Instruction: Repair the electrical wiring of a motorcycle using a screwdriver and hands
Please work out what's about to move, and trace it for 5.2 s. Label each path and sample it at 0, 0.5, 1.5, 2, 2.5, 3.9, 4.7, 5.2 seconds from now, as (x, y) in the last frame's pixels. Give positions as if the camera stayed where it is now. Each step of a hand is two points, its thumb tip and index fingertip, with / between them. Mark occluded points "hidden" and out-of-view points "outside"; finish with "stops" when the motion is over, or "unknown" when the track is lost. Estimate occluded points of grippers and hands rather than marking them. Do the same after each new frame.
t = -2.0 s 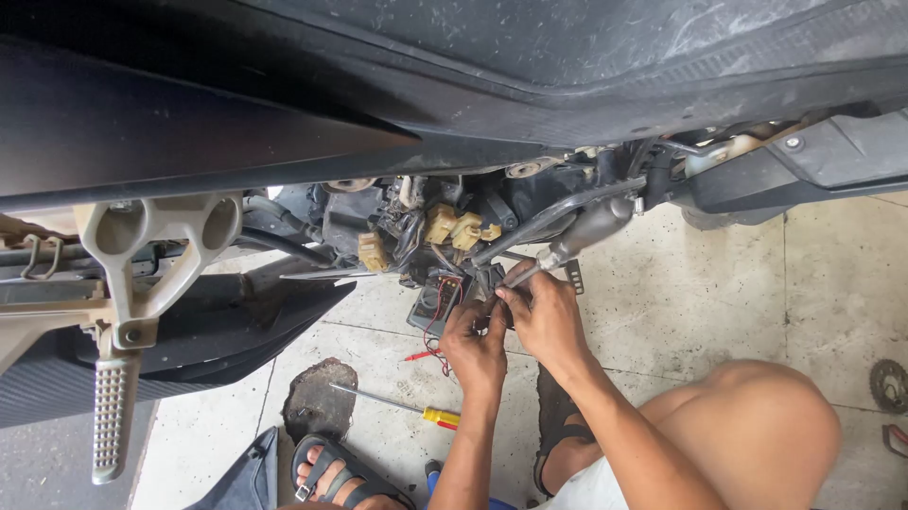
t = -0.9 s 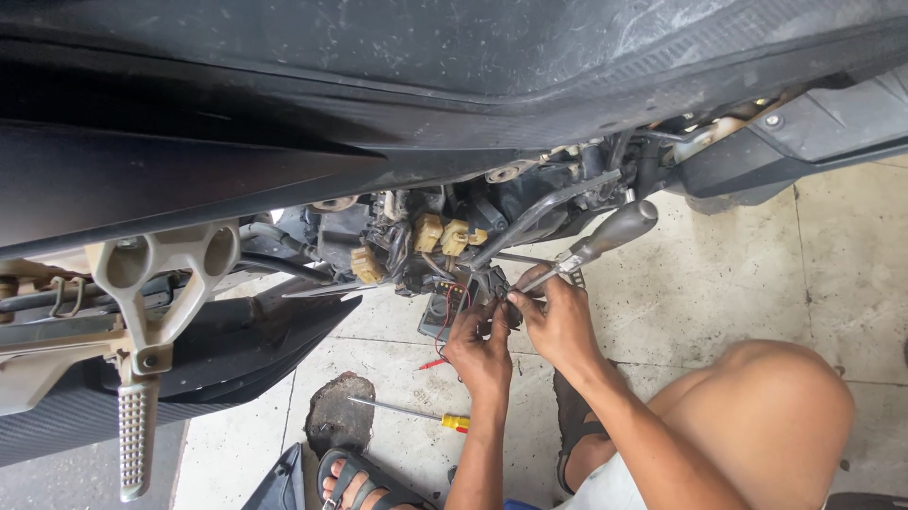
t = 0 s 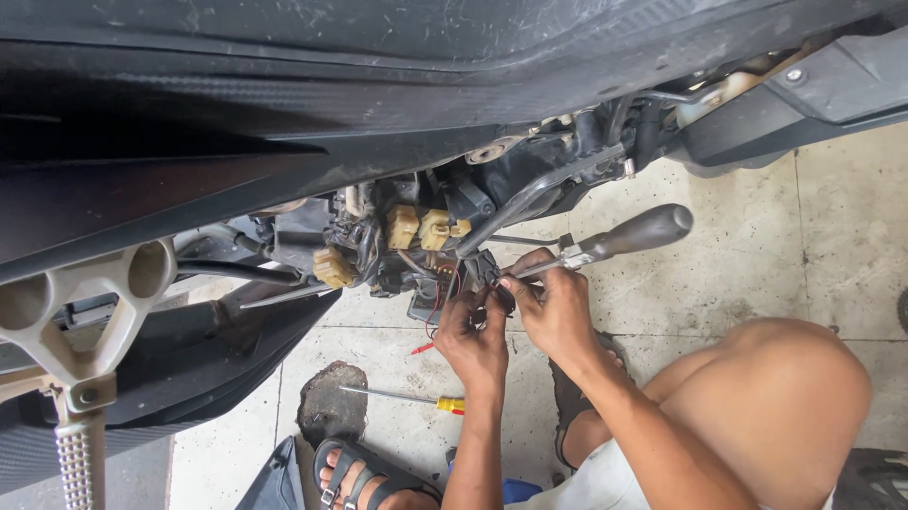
large black-handled screwdriver: (593, 249) (570, 248) (573, 253) (721, 247) (698, 234) (612, 221) (617, 215) (610, 217)
small dark electrical component: (487, 295) (484, 291) (485, 292) (464, 267) (526, 271) (537, 263) (531, 265) (530, 264)
left hand: (494, 293)/(492, 293) (494, 289)/(492, 292) (495, 287)/(493, 293) (487, 284)/(483, 284) (537, 255)/(545, 262) (547, 253)/(548, 258) stops
right hand: (509, 281)/(517, 276) (503, 283)/(509, 278) (501, 278)/(509, 278) (597, 253)/(614, 248) (599, 254)/(612, 248) (570, 250)/(576, 245) (565, 249)/(571, 243) (564, 251)/(568, 246)

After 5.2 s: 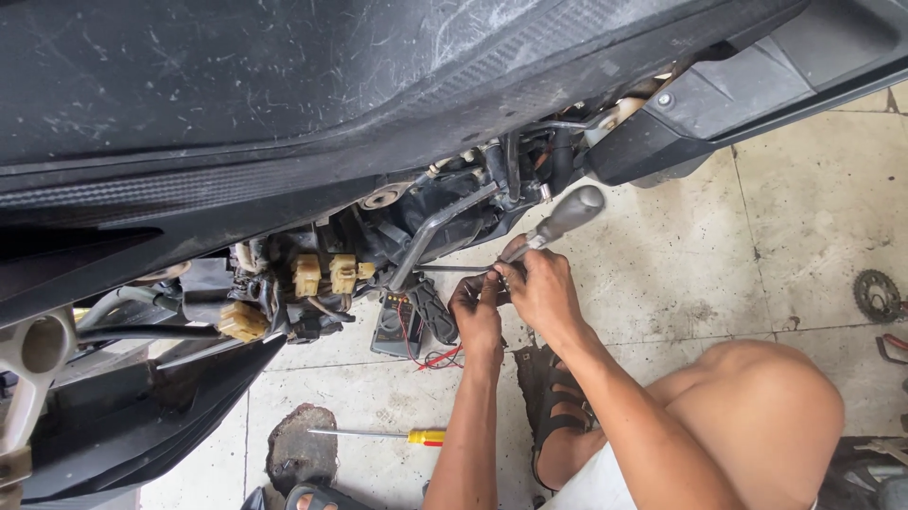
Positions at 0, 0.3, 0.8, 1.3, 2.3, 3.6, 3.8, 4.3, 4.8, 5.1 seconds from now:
large black-handled screwdriver: (542, 234) (544, 235) (588, 232) (557, 227) (549, 227) (538, 232) (556, 250) (503, 345) (500, 354) (500, 354)
small dark electrical component: (478, 286) (480, 285) (488, 283) (487, 283) (491, 284) (489, 289) (485, 293) (485, 308) (411, 318) (388, 334)
left hand: (492, 273)/(496, 280) (492, 273)/(496, 279) (499, 272)/(497, 284) (494, 271)/(496, 280) (500, 276)/(501, 284) (500, 279)/(501, 284) (499, 285)/(503, 290) (502, 304)/(493, 313) (427, 318)/(407, 311) (397, 335)/(379, 327)
right hand: (503, 271)/(505, 267) (506, 267)/(507, 264) (515, 264)/(525, 257) (505, 262)/(511, 258) (515, 267)/(518, 264) (510, 275)/(512, 269) (515, 268)/(521, 268) (500, 376)/(503, 372) (456, 330)/(442, 295) (406, 348)/(395, 340)

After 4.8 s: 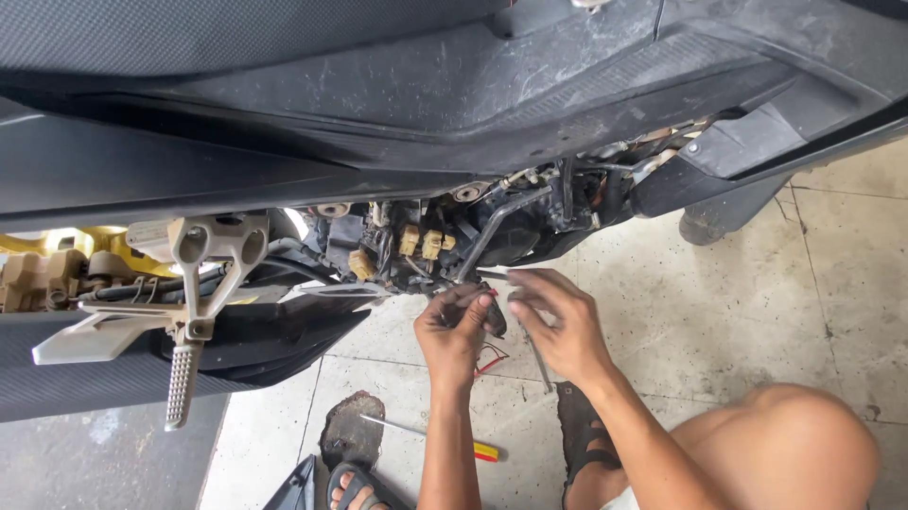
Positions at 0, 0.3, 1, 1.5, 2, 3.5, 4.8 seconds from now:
small dark electrical component: (480, 293) (463, 294) (439, 238) (440, 235) hidden hidden hidden
left hand: (491, 294)/(477, 289) (468, 301)/(455, 296) (443, 264)/(425, 254) (440, 259)/(427, 252) (442, 273)/(427, 249) stops
right hand: (512, 302)/(507, 274) (476, 300)/(470, 292) (448, 241)/(438, 225) (446, 238)/(437, 227) (462, 260)/(447, 231) (455, 252)/(444, 236) (451, 242)/(444, 231)

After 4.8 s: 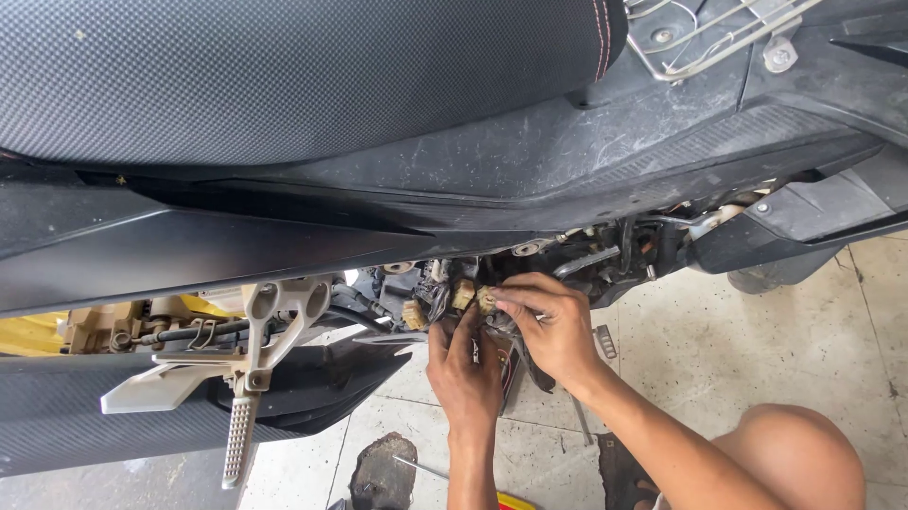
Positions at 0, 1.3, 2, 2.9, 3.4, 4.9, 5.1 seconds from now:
yellowed plastic wiring connector: (487, 299) (493, 312) (471, 312) (462, 308) (464, 315) (504, 325) (507, 317)
left hand: (481, 332)/(475, 309) (485, 348)/(480, 318) (488, 358)/(482, 324) (505, 335)/(475, 320) (493, 351)/(477, 331) (511, 378)/(491, 345) (505, 370)/(487, 338)
right hand: (498, 304)/(492, 292) (518, 304)/(483, 301) (508, 311)/(478, 311) (491, 318)/(474, 321) (497, 324)/(488, 328) (516, 343)/(505, 312) (518, 338)/(511, 290)

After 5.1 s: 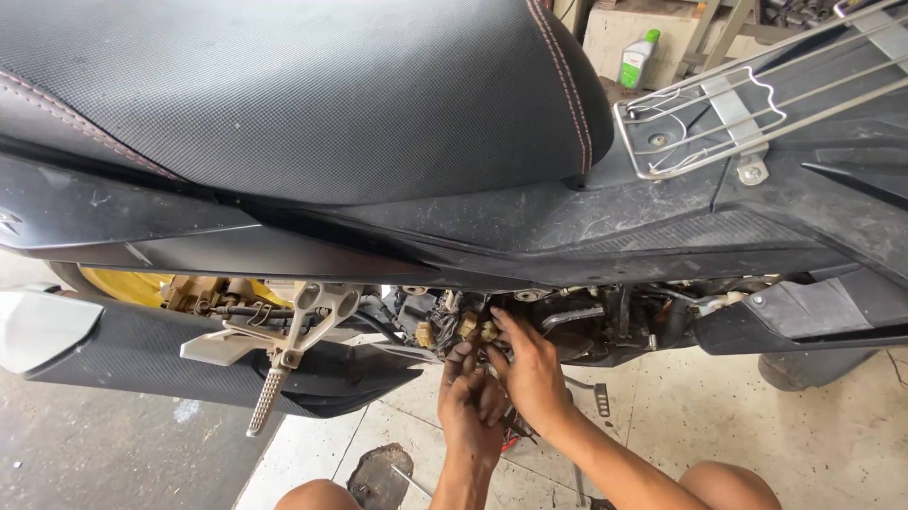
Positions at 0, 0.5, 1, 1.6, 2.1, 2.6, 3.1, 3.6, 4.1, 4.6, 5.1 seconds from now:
red multimeter probe: hidden hidden (515, 413) hidden hidden hidden hidden hidden (518, 460) (453, 418) (454, 334)
black multimeter probe: hidden hidden hidden hidden hidden hidden hidden (564, 411) (610, 409) (569, 349) (540, 360)
left hand: (477, 375)/(470, 345) (494, 371)/(491, 362) (482, 363)/(462, 345) (499, 337)/(477, 313) (492, 342)/(482, 326) (480, 346)/(474, 330) (498, 402)/(494, 406) (513, 438)/(496, 413) (502, 465)/(497, 469) (455, 420)/(470, 415) (449, 360)/(443, 356)
right hand: (494, 351)/(496, 309) (522, 341)/(497, 312) (534, 369)/(507, 357) (524, 375)/(519, 359) (519, 349)/(515, 323) (501, 354)/(501, 335) (520, 381)/(510, 329) (574, 427)/(535, 413) (608, 407)/(582, 376) (541, 360)/(549, 353) (521, 340)/(516, 313)

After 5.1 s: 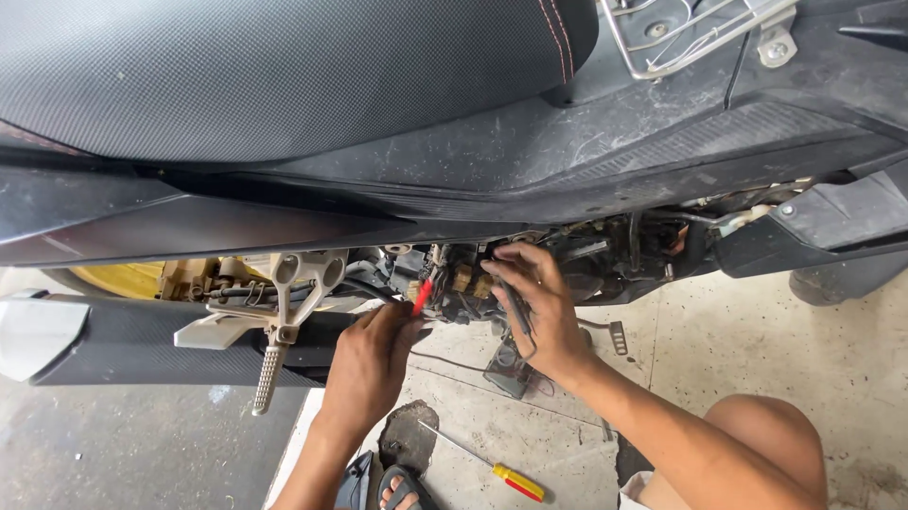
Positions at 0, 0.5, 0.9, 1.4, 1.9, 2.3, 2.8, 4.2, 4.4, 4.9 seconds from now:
red multimeter probe: (423, 296) (447, 277) (451, 273) (442, 282) (453, 278) (453, 280) (456, 274) stops
black multimeter probe: (518, 309) (520, 284) (540, 282) (542, 280) (535, 279) (533, 279) (534, 278) (543, 286) stops
left hand: (417, 324)/(413, 322) (431, 303)/(446, 300) (457, 291)/(462, 278) (457, 273)/(464, 271) (459, 281)/(461, 275) (456, 279)/(459, 276) (467, 275)/(468, 268) (465, 270)/(464, 261) (458, 278)/(458, 261) (456, 277)/(456, 262)
right hand: (495, 291)/(484, 263) (497, 293)/(502, 274) (511, 280)/(516, 272) (512, 279)/(515, 274) (508, 278)/(512, 273) (508, 279)/(511, 273) (509, 277)/(511, 272) (509, 281)/(512, 277) (510, 289)/(517, 275) (507, 288)/(512, 275)

